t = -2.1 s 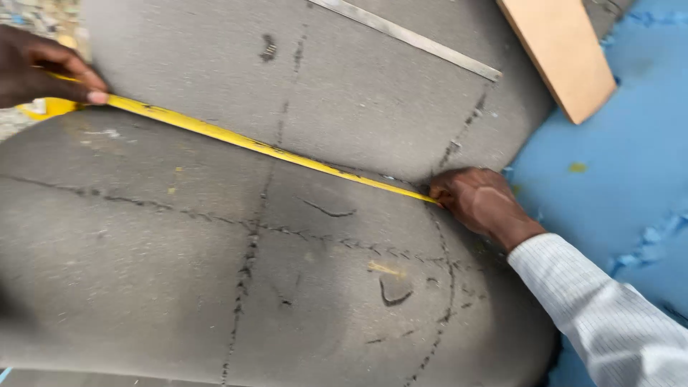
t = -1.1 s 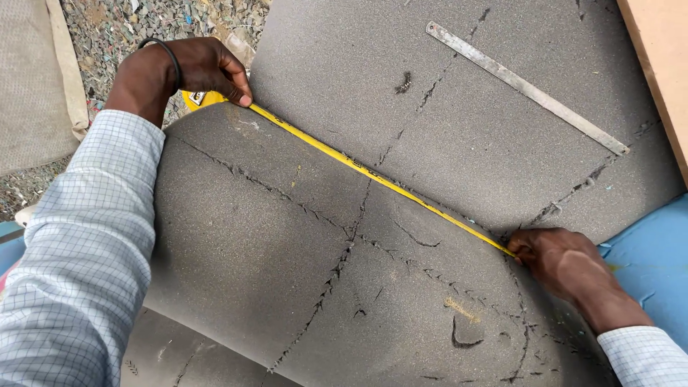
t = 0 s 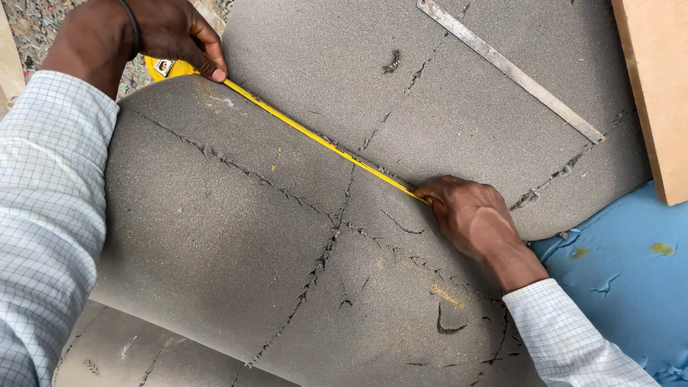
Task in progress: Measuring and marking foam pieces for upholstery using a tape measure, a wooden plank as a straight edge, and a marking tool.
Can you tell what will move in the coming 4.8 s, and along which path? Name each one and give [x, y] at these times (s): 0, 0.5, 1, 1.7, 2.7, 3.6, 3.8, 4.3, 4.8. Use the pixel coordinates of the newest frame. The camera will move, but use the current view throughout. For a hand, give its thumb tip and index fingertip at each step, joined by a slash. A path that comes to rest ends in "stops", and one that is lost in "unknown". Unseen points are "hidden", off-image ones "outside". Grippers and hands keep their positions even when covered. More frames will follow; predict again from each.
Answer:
thin metal blade: [511, 71] [511, 71] [394, 102] [344, 99] [655, 233] [670, 203] [648, 208] [574, 158] [401, 130]
right hand: [436, 202]/[416, 194] [474, 79]/[496, 47] [404, 109]/[395, 96] [307, 96]/[285, 85] [592, 238]/[552, 231] [600, 229]/[589, 239] [581, 228]/[569, 236] [524, 195]/[513, 200] [382, 138]/[362, 117]

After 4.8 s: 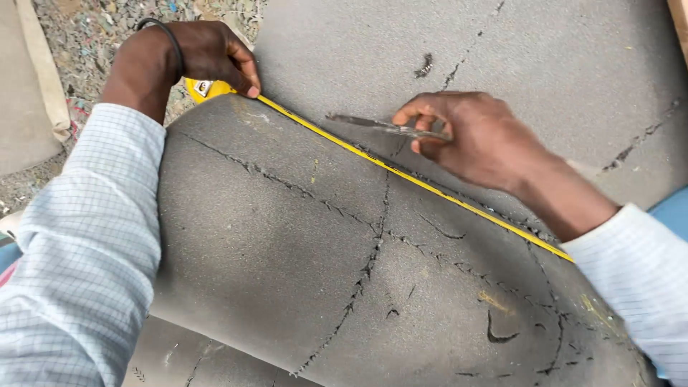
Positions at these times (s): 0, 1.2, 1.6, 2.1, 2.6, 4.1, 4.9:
yellow tape measure: [209, 89] [202, 91] [201, 86] [203, 89] [203, 87] [239, 83] [275, 315]
thin metal blade: [435, 135] [351, 135] [321, 112] [353, 97] [399, 91] [519, 140] [616, 190]
left hand: [247, 94]/[257, 95] [235, 87]/[245, 88] [234, 83]/[246, 85] [236, 83]/[247, 85] [235, 84]/[247, 86] [299, 64]/[281, 77] [248, 250]/[275, 268]
right hand: [418, 145]/[396, 125] [342, 143]/[331, 127] [330, 114]/[318, 108] [322, 95]/[304, 92] [344, 103]/[336, 98] [484, 134]/[500, 137] [567, 168]/[537, 143]

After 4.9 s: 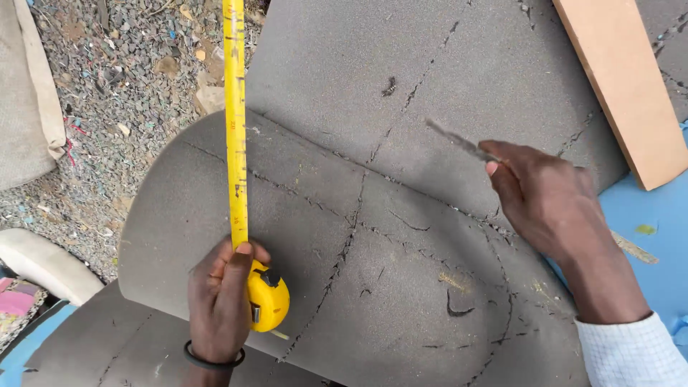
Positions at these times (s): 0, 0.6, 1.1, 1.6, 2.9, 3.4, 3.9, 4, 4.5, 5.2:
yellow tape measure: [265, 299] [256, 291] [260, 293] [261, 295] [256, 297] [257, 297] [259, 297] [258, 296] [260, 290] [271, 276]
thin metal blade: [537, 188] [421, 162] [455, 163] [515, 188] [644, 195] [606, 193] [623, 169] [624, 180] [602, 173] [348, 310]
left hand: [243, 244]/[266, 261] [238, 237]/[261, 255] [240, 239]/[264, 256] [243, 242]/[264, 258] [242, 245]/[261, 261] [245, 244]/[262, 260] [244, 243]/[262, 260] [243, 242]/[261, 260] [246, 238]/[264, 252] [246, 234]/[264, 242]
right hand: [499, 171]/[480, 152] [399, 155]/[381, 151] [424, 164]/[409, 157] [476, 187]/[466, 185] [598, 229]/[594, 236] [573, 231]/[575, 234] [570, 210]/[569, 215] [576, 221]/[575, 223] [540, 193]/[535, 203] [337, 325]/[366, 343]

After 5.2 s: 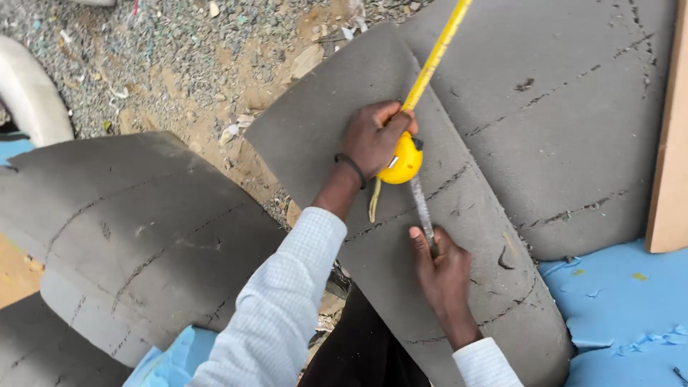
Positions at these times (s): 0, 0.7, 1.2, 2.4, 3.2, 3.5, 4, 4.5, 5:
yellow tape measure: [401, 160] [421, 152] [425, 148] [423, 149] [421, 151] [420, 152] [417, 155] stops
thin metal blade: [426, 224] [439, 235] [438, 232] [439, 234] [439, 235] stops
left hand: [410, 115]/[412, 131] [419, 107]/[412, 125] [421, 104]/[423, 123] [419, 103]/[416, 121] [417, 102]/[418, 119] [418, 102]/[419, 118] [418, 108]/[408, 126] [414, 110]/[407, 132] [415, 110]/[409, 126]
right hand: [413, 230]/[425, 256] [425, 221]/[445, 253] [425, 219]/[443, 252] [425, 217]/[436, 247] [427, 216]/[434, 243] [426, 217]/[434, 245] [414, 222]/[429, 250] [413, 223]/[434, 251] [419, 222]/[433, 251]

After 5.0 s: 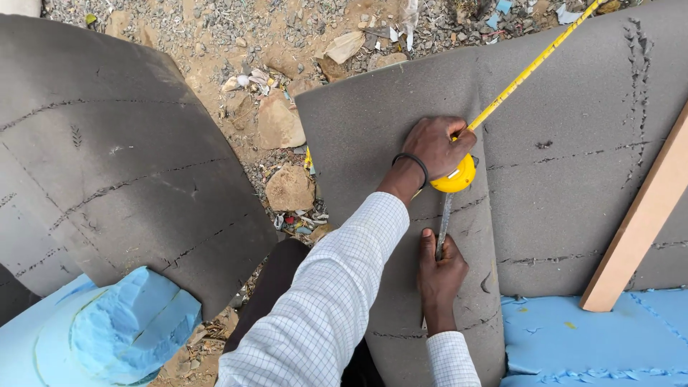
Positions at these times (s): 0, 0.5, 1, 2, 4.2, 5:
yellow tape measure: [455, 174] [458, 177] [453, 181] [376, 129] [388, 89] [402, 122]
thin metal blade: [440, 250] [444, 246] [457, 238] [485, 222] [393, 52] [367, 93]
left hand: [471, 135]/[456, 146] [474, 137]/[459, 150] [469, 143]/[456, 159] [375, 93]/[385, 106] [387, 81]/[395, 76] [383, 100]/[399, 101]
right hand: [430, 233]/[434, 262] [440, 228]/[436, 259] [445, 250]/[439, 271] [477, 228]/[450, 258] [377, 51]/[385, 61] [369, 99]/[371, 103]

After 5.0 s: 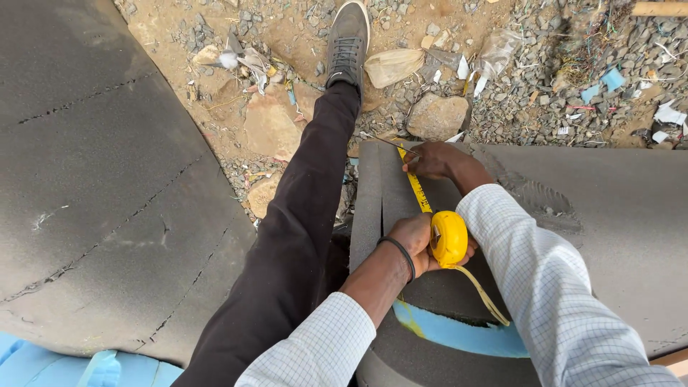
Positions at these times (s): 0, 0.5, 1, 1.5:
yellow tape measure: [448, 239] [426, 215] [420, 217] [427, 245]
thin metal blade: [406, 151] [434, 144] [443, 136] [435, 138]
left hand: [437, 218]/[459, 231] [421, 204]/[445, 214] [414, 204]/[437, 213] [420, 223]/[441, 236]
right hand: [408, 167]/[407, 162] [424, 156]/[424, 156] [433, 148]/[434, 147] [424, 153]/[427, 151]

